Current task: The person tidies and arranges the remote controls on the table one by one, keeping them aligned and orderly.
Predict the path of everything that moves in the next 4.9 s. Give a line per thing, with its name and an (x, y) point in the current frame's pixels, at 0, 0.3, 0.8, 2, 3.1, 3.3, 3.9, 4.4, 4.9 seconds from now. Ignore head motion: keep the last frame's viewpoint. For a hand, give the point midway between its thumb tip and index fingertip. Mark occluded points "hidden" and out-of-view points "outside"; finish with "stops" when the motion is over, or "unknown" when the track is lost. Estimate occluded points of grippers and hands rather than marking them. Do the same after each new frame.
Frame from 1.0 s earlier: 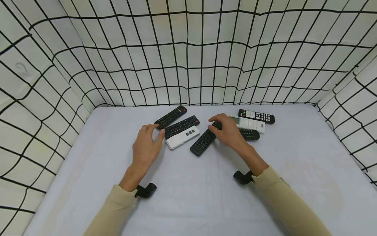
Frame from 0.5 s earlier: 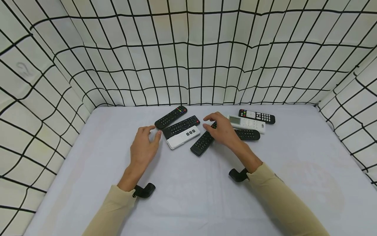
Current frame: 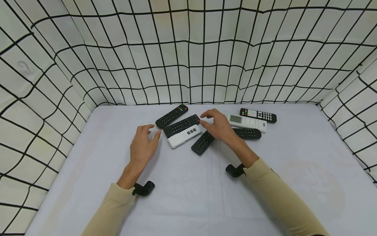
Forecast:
right hand: (193, 119) (192, 118) (190, 116) (183, 112) (182, 111) (182, 110) (180, 110) (177, 111) (175, 112)

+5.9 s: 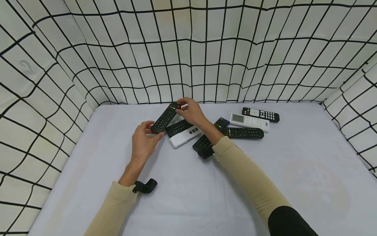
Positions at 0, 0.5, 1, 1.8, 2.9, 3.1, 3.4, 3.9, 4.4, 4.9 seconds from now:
black rounded remote with colored buttons: (166, 117) (162, 120) (158, 122) (151, 127) (143, 131) (142, 131) (138, 132) (135, 134) (133, 136) (130, 138)
left hand: (152, 128) (149, 131) (146, 135) (141, 140) (134, 143) (133, 143) (130, 143) (126, 145) (123, 147) (121, 149)
right hand: (170, 106) (166, 107) (162, 109) (154, 113) (147, 116) (145, 116) (141, 116) (138, 120) (135, 124) (133, 127)

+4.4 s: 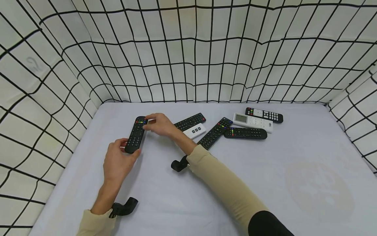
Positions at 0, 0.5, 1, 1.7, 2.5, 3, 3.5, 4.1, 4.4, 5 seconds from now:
left hand: (127, 145) (124, 147) (121, 147) (121, 148) (123, 145) (139, 141) (150, 142) (158, 138) (160, 135) (162, 132)
right hand: (138, 122) (137, 125) (136, 126) (135, 126) (136, 126) (148, 122) (163, 114) (182, 112) (187, 112) (192, 113)

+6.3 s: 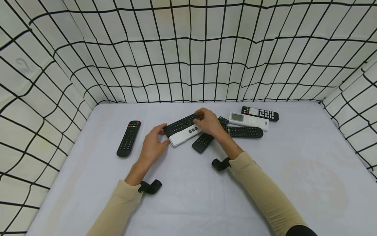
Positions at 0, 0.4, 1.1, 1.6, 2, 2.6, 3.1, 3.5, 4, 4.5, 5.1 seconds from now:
black rectangular remote: (182, 124) (181, 125) (180, 123) (176, 126) (174, 128) (169, 131) (166, 132) (165, 132) (163, 133) (158, 134) (154, 135)
left hand: (160, 132) (161, 132) (161, 132) (160, 137) (159, 139) (156, 144) (153, 145) (152, 146) (151, 147) (147, 147) (144, 148)
right hand: (187, 117) (187, 116) (184, 114) (179, 115) (175, 116) (170, 119) (166, 119) (165, 119) (162, 120) (158, 121) (153, 122)

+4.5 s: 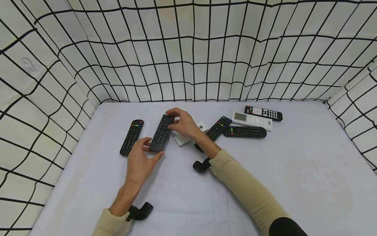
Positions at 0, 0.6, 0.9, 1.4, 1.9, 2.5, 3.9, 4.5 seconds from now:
black rectangular remote: (161, 133) (157, 134) (156, 135) (154, 135) stops
left hand: (150, 146) (147, 147) (146, 147) (143, 148) (142, 149) (141, 149) (166, 144) (173, 141)
right hand: (161, 120) (156, 121) (154, 123) (151, 123) (149, 124) (149, 126) (180, 114) (192, 115)

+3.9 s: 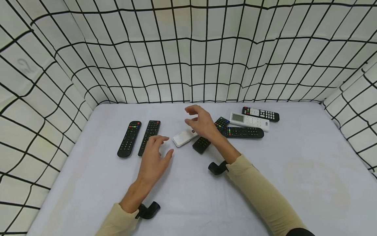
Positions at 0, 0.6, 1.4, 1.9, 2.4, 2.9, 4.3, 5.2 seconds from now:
small white remote: (188, 135) (188, 135) (194, 134) (194, 133) (194, 133) (192, 132) (185, 133) (179, 134)
left hand: (164, 145) (171, 142) (173, 141) (172, 140) (172, 140) (171, 140) (169, 143) (165, 144)
right hand: (178, 115) (190, 116) (193, 122) (191, 123) (191, 122) (191, 120) (183, 121) (176, 123)

